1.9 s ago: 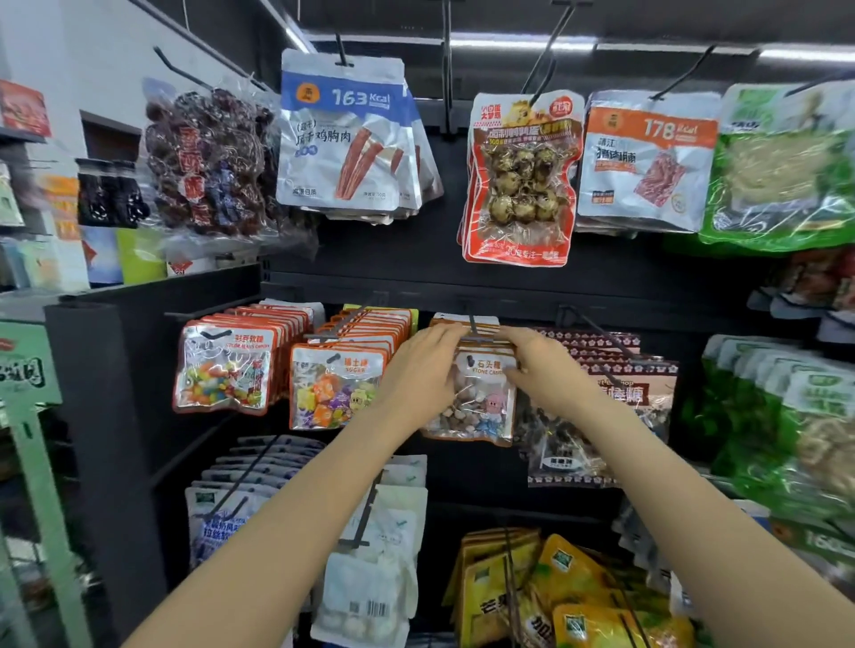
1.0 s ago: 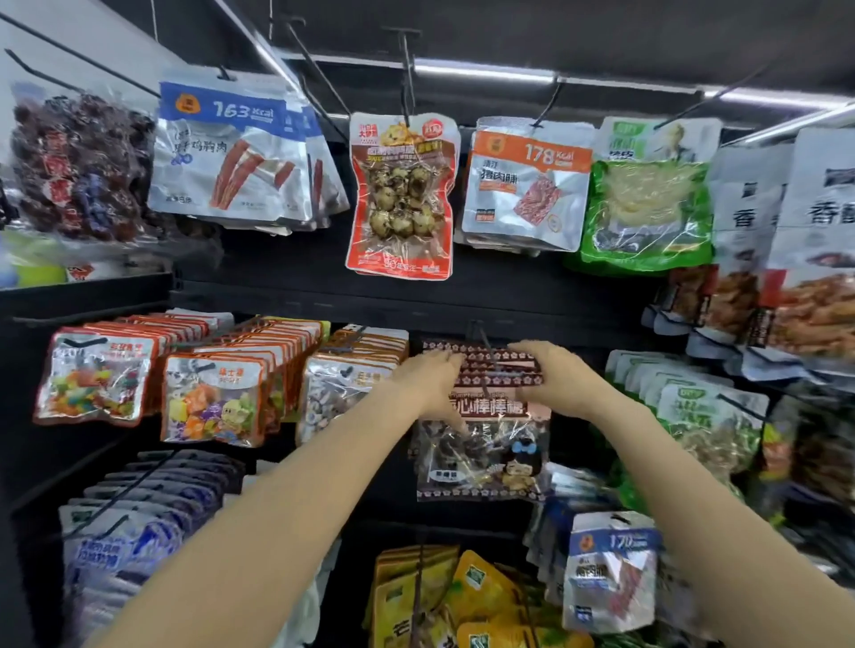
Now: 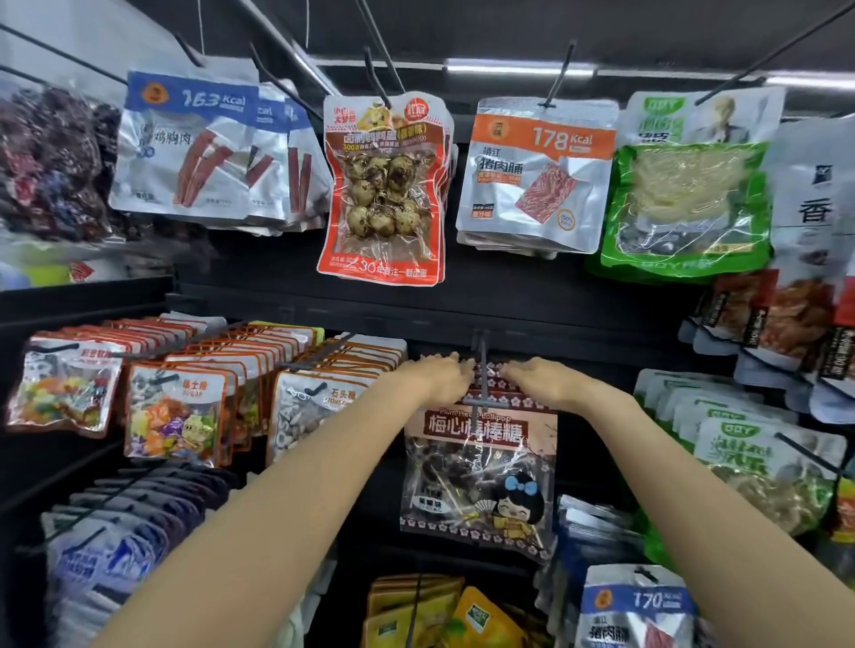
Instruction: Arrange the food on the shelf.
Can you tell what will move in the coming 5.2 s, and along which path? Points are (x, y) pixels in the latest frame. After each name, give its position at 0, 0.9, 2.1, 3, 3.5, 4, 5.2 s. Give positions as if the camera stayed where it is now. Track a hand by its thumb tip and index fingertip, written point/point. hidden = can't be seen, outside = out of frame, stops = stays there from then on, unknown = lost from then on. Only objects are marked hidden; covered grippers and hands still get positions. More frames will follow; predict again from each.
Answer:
white candy bags: (307, 601) (307, 601) (307, 601) (273, 597) (271, 602) (266, 599) (257, 597)
blue and white milk candy bags: (114, 548) (114, 548) (114, 548) (114, 548) (114, 548) (114, 548) (115, 579)
left hand: (470, 373)/(469, 356) (446, 411)/(471, 370) (292, 527)/(300, 510) (219, 568)/(235, 499) (223, 541)/(241, 498) (238, 499)/(253, 500) (63, 589)/(67, 592)
right hand: (506, 365)/(505, 384) (498, 395)/(488, 376) (364, 555)/(349, 542) (243, 575)/(277, 505) (250, 561)/(276, 505) (279, 509)/(278, 518) (121, 540)/(138, 515)

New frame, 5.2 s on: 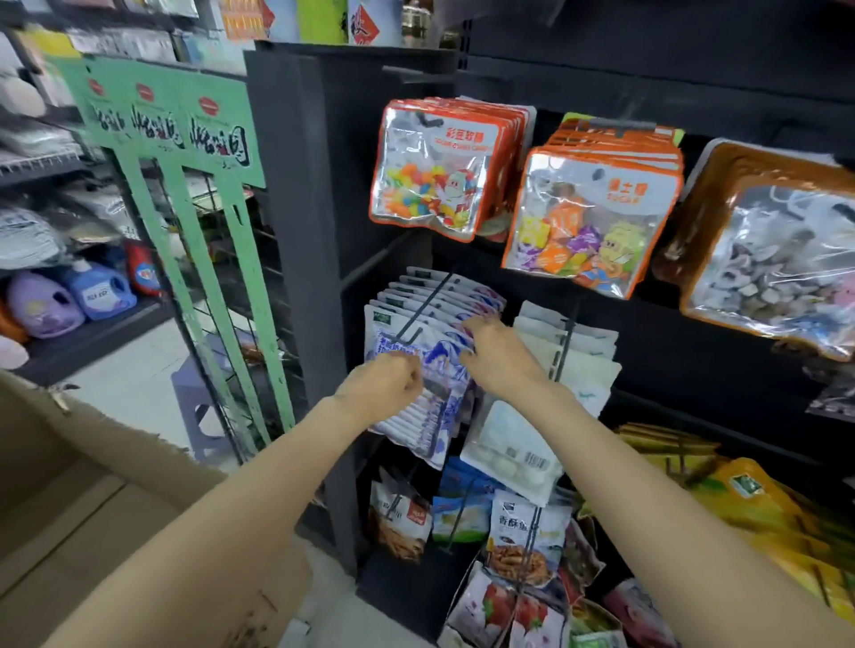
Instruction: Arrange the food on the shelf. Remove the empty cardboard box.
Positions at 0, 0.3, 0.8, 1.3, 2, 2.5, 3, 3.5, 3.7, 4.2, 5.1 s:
blue and white milk candy bags: (421, 371) (419, 380) (418, 373) (419, 377) (420, 379) (417, 372) (415, 371) (414, 369) (408, 367) (400, 365) (368, 452)
empty cardboard box: (107, 514) (107, 514) (107, 514) (107, 514) (107, 514) (107, 514) (107, 514) (107, 514) (107, 514) (107, 514) (122, 536)
left hand: (414, 375)/(412, 377) (375, 351)/(386, 300) (391, 290)/(404, 286) (420, 291)/(429, 274) (429, 276)/(437, 264) (419, 294)/(434, 284) (414, 303)/(425, 287) (416, 311)/(422, 286) (411, 310)/(420, 289) (370, 363)/(380, 355) outside
right hand: (465, 346)/(465, 325) (441, 354)/(451, 310) (450, 319)/(461, 295) (438, 306)/(459, 283) (447, 293)/(470, 274) (448, 305)/(455, 302) (435, 316)/(452, 295) (427, 337)/(456, 295) (433, 341)/(451, 298) (428, 380)/(433, 360) outside

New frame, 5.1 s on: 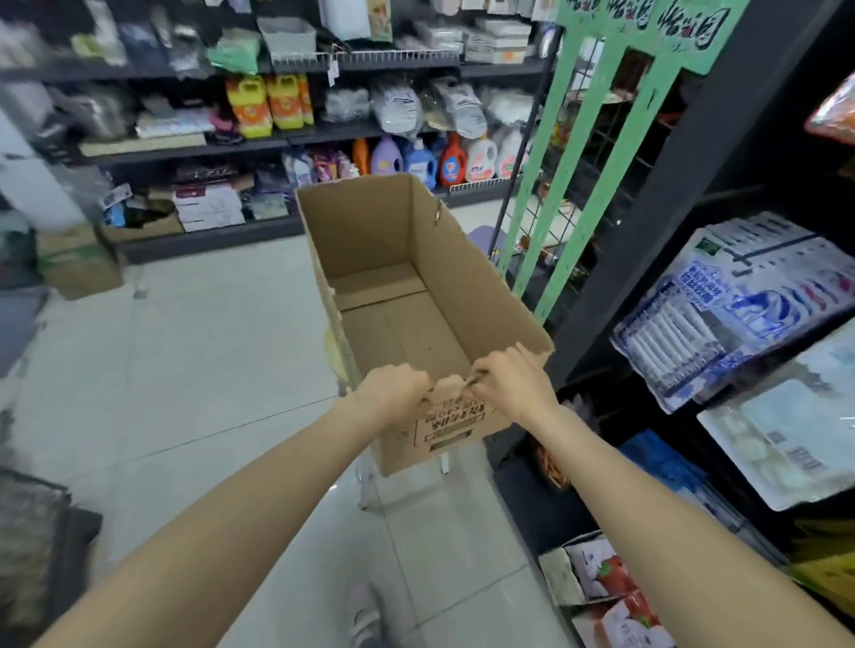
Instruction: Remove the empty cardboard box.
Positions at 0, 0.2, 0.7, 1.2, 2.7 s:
empty cardboard box: (412, 318) (395, 311) (255, 290) (171, 318) (38, 222)
left hand: (427, 396)/(420, 390) (356, 368)/(356, 365) (152, 280)/(158, 271) (65, 248)/(76, 237) outside
right hand: (462, 382)/(466, 377) (399, 362)/(404, 365) (194, 281)/(193, 272) (89, 251)/(92, 242) (27, 214)/(18, 214)

